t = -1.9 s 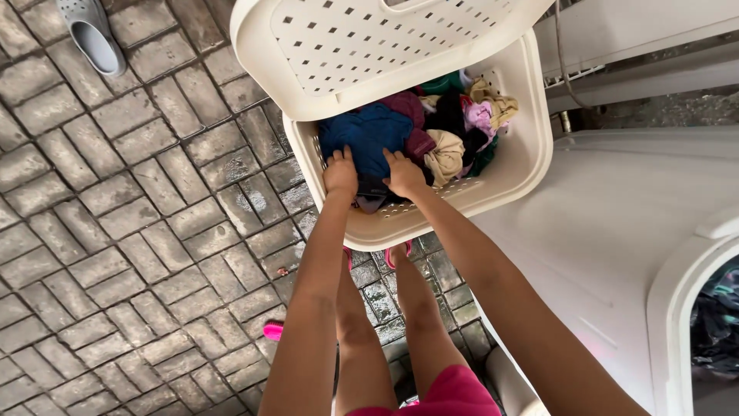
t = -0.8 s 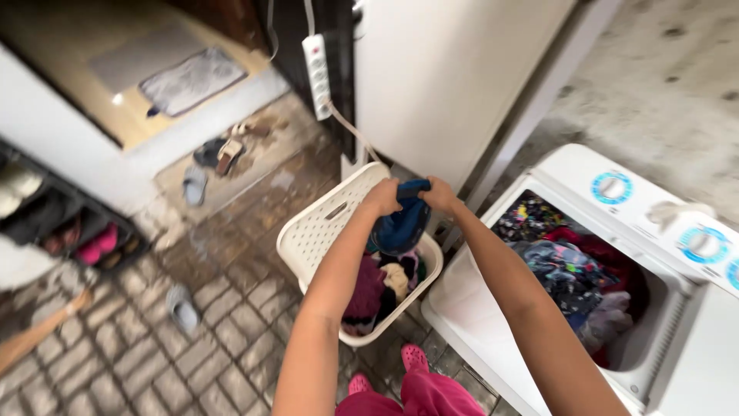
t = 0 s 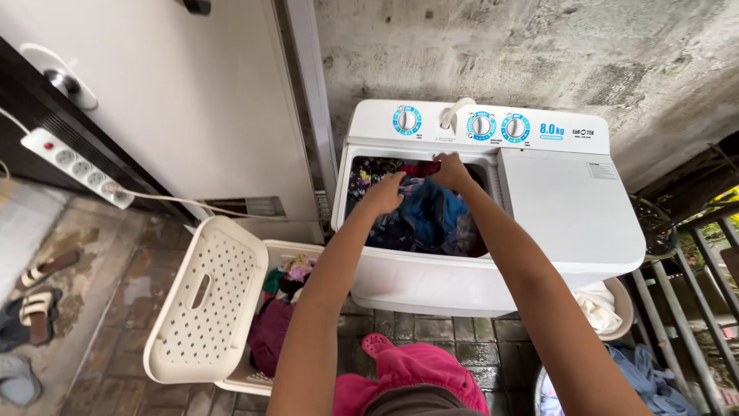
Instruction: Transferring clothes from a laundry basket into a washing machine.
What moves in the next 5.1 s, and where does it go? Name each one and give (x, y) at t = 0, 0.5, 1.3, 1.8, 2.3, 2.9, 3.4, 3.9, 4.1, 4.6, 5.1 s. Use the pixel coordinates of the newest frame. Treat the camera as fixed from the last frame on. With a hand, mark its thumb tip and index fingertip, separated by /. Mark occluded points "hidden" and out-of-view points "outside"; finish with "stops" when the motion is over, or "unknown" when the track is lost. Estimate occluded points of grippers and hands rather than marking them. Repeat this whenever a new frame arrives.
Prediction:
maroon garment: (271, 333) (271, 333) (278, 386) (271, 380) (261, 251) (434, 229) stops
large black garment: hidden hidden hidden (284, 365) (284, 365) (284, 365) (284, 365) (284, 365) (276, 374) (290, 376) (302, 313)
left hand: (401, 197)/(402, 171) (269, 284)/(259, 266) (302, 412)/(291, 408) (283, 398)/(248, 384) (249, 246)/(229, 234) (394, 193)/(378, 155) (305, 289)/(287, 280) (319, 411)/(307, 407) (330, 399)/(310, 397) (328, 400)/(308, 390) (294, 287)/(289, 285)
right hand: (431, 177)/(436, 157) (299, 250)/(300, 245) (304, 400)/(291, 382) (267, 357)/(267, 362) (257, 216)/(260, 221) (422, 145)/(422, 138) (329, 246)/(327, 246) (323, 383)/(319, 376) (329, 386)/(314, 373) (315, 378)/(312, 370) (295, 297)/(295, 269)

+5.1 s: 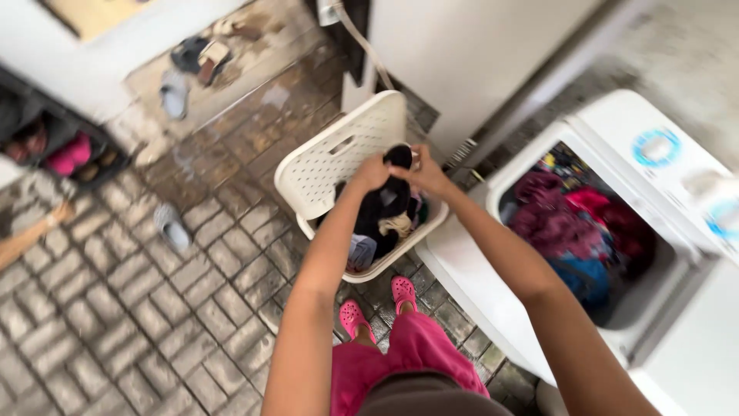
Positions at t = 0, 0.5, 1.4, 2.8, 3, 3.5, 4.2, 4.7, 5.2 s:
large black garment: (387, 191) (563, 171) (542, 247) stops
gray-lavender garment: (360, 251) (360, 251) (360, 251) (330, 270) (350, 257) (451, 146) (548, 244) stops
left hand: (392, 165)/(386, 161) (610, 148)/(611, 125) (496, 181)/(494, 165) (336, 281)/(335, 277) (351, 249)/(352, 240) (442, 169)/(438, 139) (517, 166)/(518, 152) (361, 238)/(357, 227) (341, 262)/(334, 241)
right hand: (394, 174)/(408, 152) (573, 165)/(595, 144) (494, 187)/(498, 184) (348, 283)/(350, 273) (352, 261)/(351, 243) (482, 139)/(484, 134) (536, 170)/(548, 158) (383, 235)/(386, 232) (347, 262)/(345, 240)

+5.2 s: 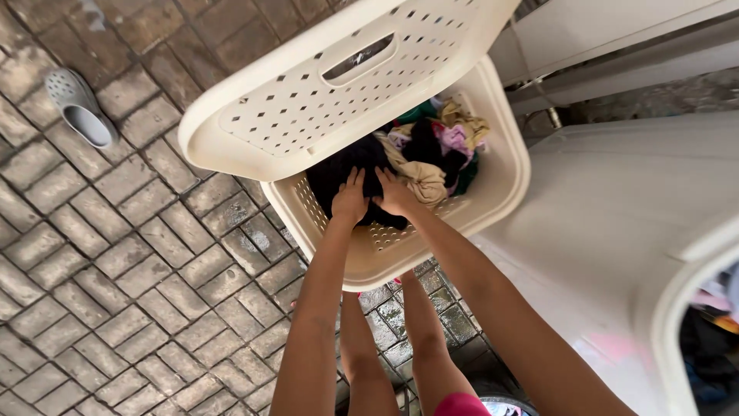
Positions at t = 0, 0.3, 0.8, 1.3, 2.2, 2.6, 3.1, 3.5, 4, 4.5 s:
beige garment with white band: (423, 180) (423, 180) (420, 204) (507, 221) outside (707, 348) stops
small black garment: (423, 141) (423, 141) (454, 191) (541, 249) outside (686, 395) stops
lilac-pink garment: (454, 139) (454, 139) (454, 139) (454, 139) (454, 139) (454, 139) (454, 139) (454, 139) (445, 176) (501, 230)
left hand: (367, 201)/(362, 168) (362, 198)/(364, 178) (407, 212)/(422, 182) (486, 238)/(523, 164) outside outside (440, 210)/(435, 174) (402, 200)/(404, 184) (425, 180)/(430, 155) (493, 189)/(499, 172)
right hand: (376, 201)/(378, 165) (388, 196)/(385, 176) (431, 218)/(431, 209) (535, 211)/(550, 195) outside outside (473, 190)/(475, 185) (438, 181)/(437, 166) (451, 166)/(451, 158) (529, 214)/(543, 197)

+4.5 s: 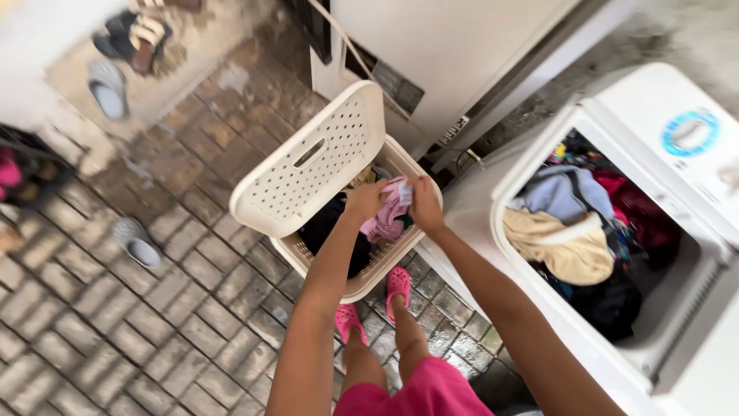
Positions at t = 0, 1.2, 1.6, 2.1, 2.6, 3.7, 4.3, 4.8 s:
lilac-pink garment: (389, 210) (448, 203) (687, 198) (545, 207) stops
small pink patterned garment: hidden (379, 242) (379, 242) (379, 242) (379, 242) (384, 235) (465, 164) (582, 195)
tan garment with pale trim: (366, 177) hidden hidden hidden hidden (360, 218) (374, 214) (425, 195)
left hand: (386, 195)/(387, 184) (458, 154)/(442, 145) (616, 137)/(638, 99) (572, 166)/(571, 111) (382, 199)/(370, 178) (355, 233)/(354, 224) (396, 182)/(396, 167) (453, 169)/(453, 149)
right hand: (410, 198)/(408, 182) (535, 138)/(528, 122) outside (635, 172)/(642, 147) (404, 184)/(400, 179) (383, 231)/(396, 227) (491, 155)/(492, 159) (537, 200)/(559, 179)

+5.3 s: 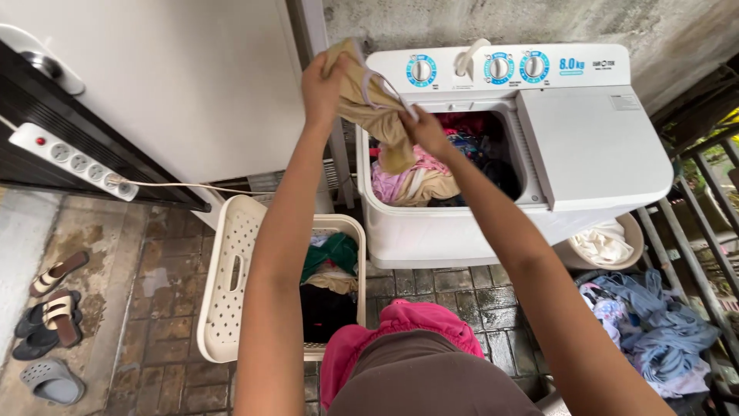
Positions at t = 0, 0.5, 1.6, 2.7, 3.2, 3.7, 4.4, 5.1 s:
tan garment with pale trim: (369, 106) (412, 165) (408, 195) (423, 182) (423, 182) (423, 182) (423, 182) hidden
cream garment: (331, 281) (331, 281) (331, 281) (340, 309) (340, 295) (342, 230) (441, 162) (438, 174)
left hand: (345, 59)/(343, 56) (388, 149)/(377, 134) (396, 194)/(396, 184) (335, 318)/(330, 308) (345, 313)/(337, 299) (346, 231)/(332, 215) (412, 171)/(402, 133) (333, 272)/(326, 260)
right hand: (400, 118)/(400, 117) (430, 163)/(430, 147) (414, 191)/(416, 181) (351, 315)/(352, 308) (346, 295)/(345, 294) (348, 200)/(347, 194) (444, 166)/(453, 143) (346, 263)/(345, 253)

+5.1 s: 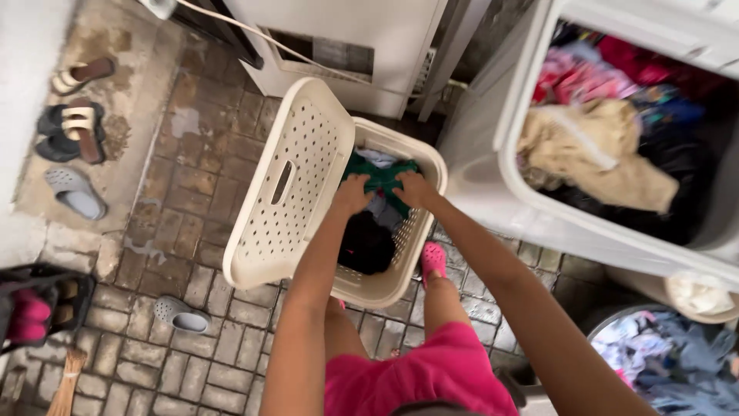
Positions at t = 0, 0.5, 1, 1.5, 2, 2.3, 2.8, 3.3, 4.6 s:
dark green garment: (381, 179) (384, 178) (427, 140) (682, 67) (593, 150) stops
red garment: hidden hidden (391, 185) (391, 185) (391, 185) (391, 185) (391, 185) (373, 188) (596, 145)
left hand: (373, 196)/(369, 176) (377, 214)/(373, 197) (414, 159)/(408, 114) (611, 136)/(651, 60) (520, 132)/(538, 78) (386, 183)/(381, 156) (362, 225)/(363, 212) (372, 214)/(356, 179) (593, 134)/(574, 93)
right hand: (393, 192)/(396, 177) (404, 208)/(403, 188) (449, 141)/(451, 125) (693, 115)/outside (540, 124)/(544, 104) (411, 177)/(409, 173) (375, 227)/(376, 217) (376, 195)/(382, 191) (651, 151)/(680, 131)

